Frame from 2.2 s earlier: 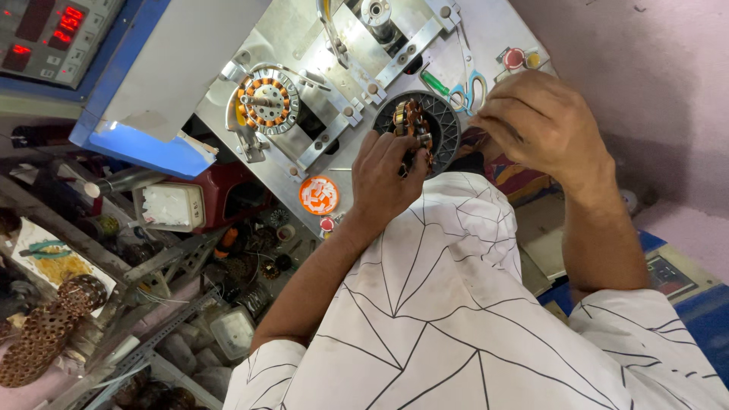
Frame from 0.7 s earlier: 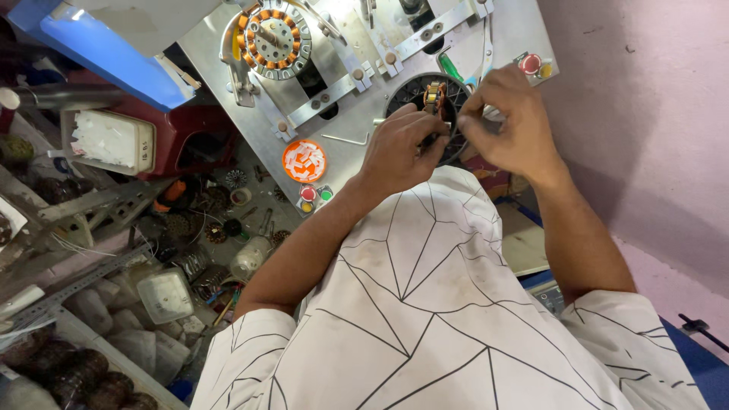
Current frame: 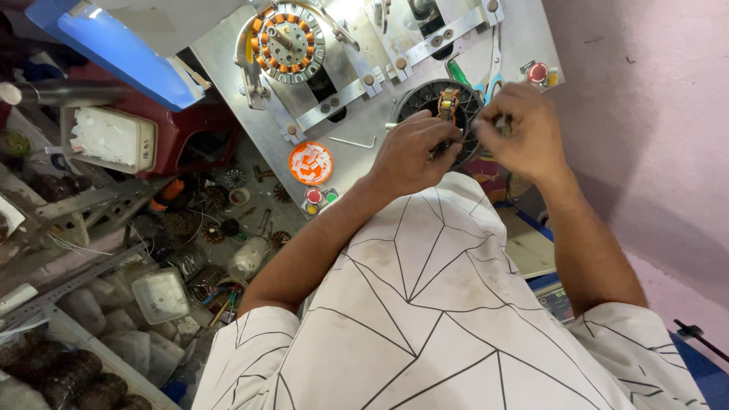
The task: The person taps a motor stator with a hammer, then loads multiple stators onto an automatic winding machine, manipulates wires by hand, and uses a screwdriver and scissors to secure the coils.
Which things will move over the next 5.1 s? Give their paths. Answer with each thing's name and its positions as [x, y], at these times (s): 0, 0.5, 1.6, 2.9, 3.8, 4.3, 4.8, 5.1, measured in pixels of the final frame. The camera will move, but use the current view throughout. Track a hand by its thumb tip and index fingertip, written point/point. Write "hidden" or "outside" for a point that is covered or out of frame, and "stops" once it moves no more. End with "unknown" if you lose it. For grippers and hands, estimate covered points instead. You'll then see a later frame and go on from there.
copper-wound stator with shaft: [449, 109] [447, 107] [448, 108] [435, 119] [423, 124] [429, 143] [420, 148] [431, 144]
blue-handled scissors: [494, 73] [494, 73] [494, 73] [494, 73] [476, 56] [483, 46] [549, 91] [515, 217]
left hand: [456, 149]/[457, 140] [454, 147]/[457, 137] [458, 143]/[459, 133] [395, 114]/[394, 110] [365, 120]/[361, 114] [446, 131]/[443, 119] [439, 138]/[437, 129] [456, 126]/[446, 127]
right hand: [478, 123]/[486, 119] [473, 156]/[479, 149] [469, 150]/[473, 142] [451, 126]/[461, 118] [463, 90]/[488, 77] [460, 80]/[485, 68] [520, 108]/[514, 108] [520, 258]/[496, 238]

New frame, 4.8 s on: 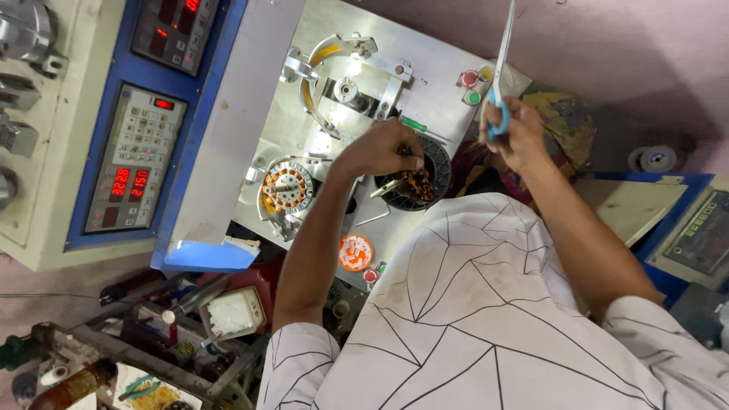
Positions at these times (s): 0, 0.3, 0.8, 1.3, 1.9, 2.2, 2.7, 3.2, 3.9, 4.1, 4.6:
copper-wound stator with shaft: [415, 182] [417, 176] [418, 181] [417, 184] [414, 183] [416, 185] [412, 182] [387, 162] stops
blue-handled scissors: [499, 82] [516, 198] [490, 221] [486, 219] [482, 213] [482, 214] [486, 208] [464, 90] [452, 84] stops
thin copper wire piece: hidden hidden hidden hidden hidden hidden hidden hidden hidden [388, 174] [381, 201]
left hand: [420, 168]/[416, 162] [426, 153]/[421, 157] [426, 151]/[420, 155] [428, 154]/[421, 156] [429, 148]/[425, 154] [432, 148]/[427, 154] [428, 144]/[425, 149] [405, 148]/[409, 145] [392, 173]/[388, 170] [382, 179]/[379, 176] [375, 211]/[374, 206]
right hand: [486, 108]/[487, 109] [547, 233]/[526, 224] [513, 243]/[504, 238] [510, 246]/[502, 239] [509, 239]/[501, 239] [503, 238]/[497, 236] [501, 233]/[498, 227] [470, 110]/[480, 92] [409, 163]/[382, 159] [399, 174]/[393, 166] [391, 205]/[392, 197]

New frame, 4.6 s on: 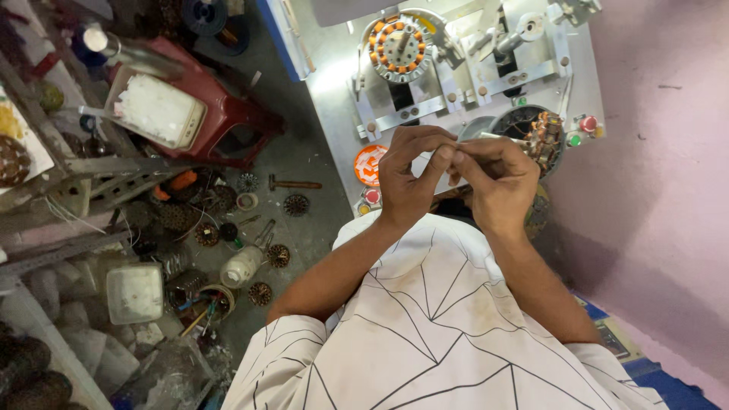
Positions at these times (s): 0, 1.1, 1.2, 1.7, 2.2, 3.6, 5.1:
copper-wound stator with shaft: [542, 139] [542, 139] [542, 139] [542, 139] [542, 139] [542, 139] [529, 93]
thin copper wire piece: [457, 146] hidden hidden [431, 141] [444, 139] hidden hidden
left hand: [450, 151]/[452, 146] [430, 154]/[424, 149] [429, 153]/[425, 149] [431, 149]/[425, 147] [447, 145]/[443, 128] [420, 54]/[346, 59] [482, 124]/[481, 83]
right hand: [456, 156]/[463, 150] [453, 131]/[441, 121] [451, 137]/[438, 127] [441, 139]/[439, 131] [454, 145]/[452, 138] [463, 131]/[466, 125] outside

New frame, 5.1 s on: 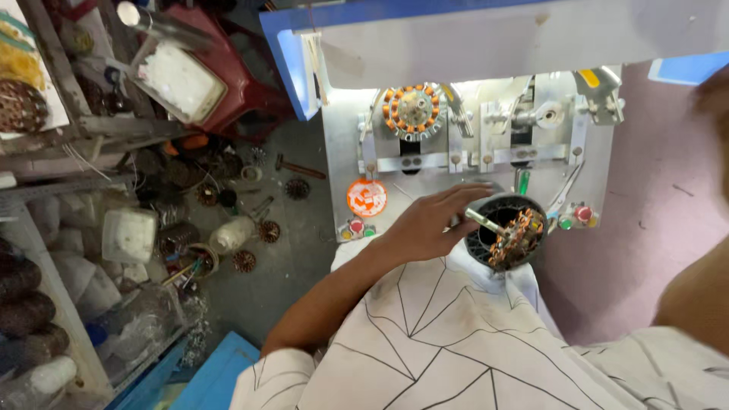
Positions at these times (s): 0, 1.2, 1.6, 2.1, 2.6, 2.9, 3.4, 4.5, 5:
copper-wound stator with shaft: [515, 238] [518, 247] [518, 268] [507, 236] [515, 234] [514, 243] [493, 230] [492, 244] [492, 237]
green-handled screwdriver: [523, 182] [523, 182] [523, 182] [523, 182] [515, 182] [542, 187] [582, 264] [585, 271] [541, 263]
left hand: [473, 229]/[484, 193] [498, 249]/[502, 241] [485, 255]/[492, 253] [485, 228]/[486, 223] [503, 281]/[526, 199] [513, 270]/[535, 209] [496, 266]/[513, 198] [486, 246]/[505, 234] [482, 238]/[494, 215]
right hand: [673, 114]/[680, 104] [491, 266]/[516, 249] [506, 313]/[528, 268] [479, 267]/[512, 234] [521, 195]/[537, 192] [540, 192]/[554, 192] [560, 251]/[629, 256] [552, 257]/[621, 266] [514, 250]/[563, 251]

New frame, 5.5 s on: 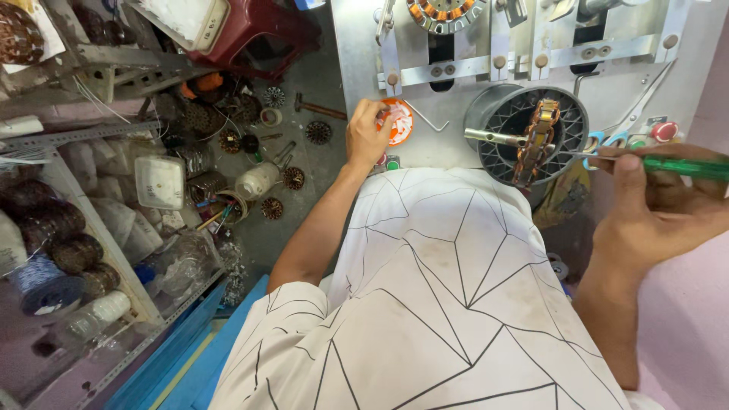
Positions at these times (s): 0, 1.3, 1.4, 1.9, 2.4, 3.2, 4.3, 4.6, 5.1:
copper-wound stator with shaft: [535, 142] [535, 142] [535, 142] [535, 142] [529, 148] [528, 150] [521, 158] [520, 158] [524, 149]
green-handled screwdriver: [672, 165] hidden hidden [547, 212] [573, 194] [558, 179] [585, 153] [587, 147] [664, 162]
small white insulation piece: hidden [459, 180] [475, 180] [515, 191] [547, 160] [542, 150] [534, 161] [524, 159] [525, 147]
left hand: [390, 118]/[387, 110] [447, 178]/[450, 170] [465, 178]/[469, 170] [509, 189]/[512, 178] [524, 151]/[557, 118] [528, 151]/[550, 133] [511, 167]/[541, 134] [514, 166]/[540, 132] [519, 193]/[558, 94]
right hand: [628, 176]/[674, 163] [475, 189]/[469, 177] [486, 185]/[486, 178] [522, 187]/[528, 184] [547, 169]/[562, 163] [541, 160]/[550, 156] [542, 161]/[549, 151] [539, 160]/[552, 150] [670, 158]/[712, 148]

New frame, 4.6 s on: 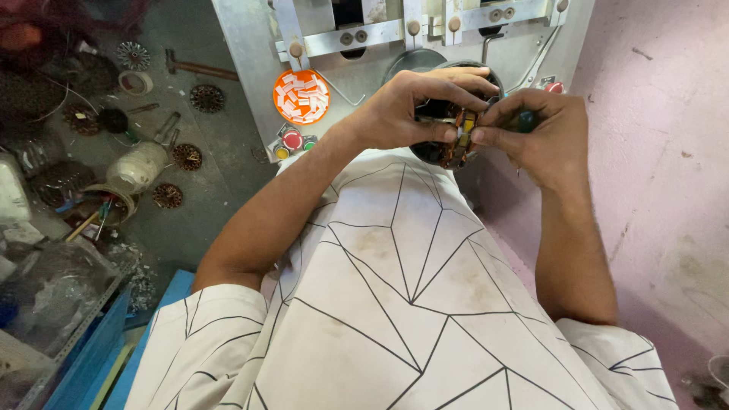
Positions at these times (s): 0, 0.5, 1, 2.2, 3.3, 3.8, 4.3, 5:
copper-wound stator with shaft: [459, 134] [463, 125] [471, 118] [470, 119] [470, 119] [470, 119] [470, 119] [473, 127]
green-handled screwdriver: [523, 120] [586, 130] [540, 186] [556, 158] [586, 267] [549, 195] [504, 192] [511, 177]
small white insulation piece: hidden hidden hidden hidden hidden [373, 125] [466, 169] [489, 139]
left hand: [457, 146]/[480, 107] [462, 171]/[497, 66] [464, 142]/[505, 88] [435, 116]/[434, 83] [305, 106]/[300, 104] [366, 128]/[364, 118] [456, 166]/[460, 157] [476, 142]/[501, 112]
right hand: [476, 133]/[487, 122] [591, 124]/[621, 111] [502, 164]/[575, 191] [523, 150]/[582, 152] [558, 285]/[564, 268] [528, 178]/[522, 163] [472, 169]/[483, 166] [489, 147]/[504, 141]

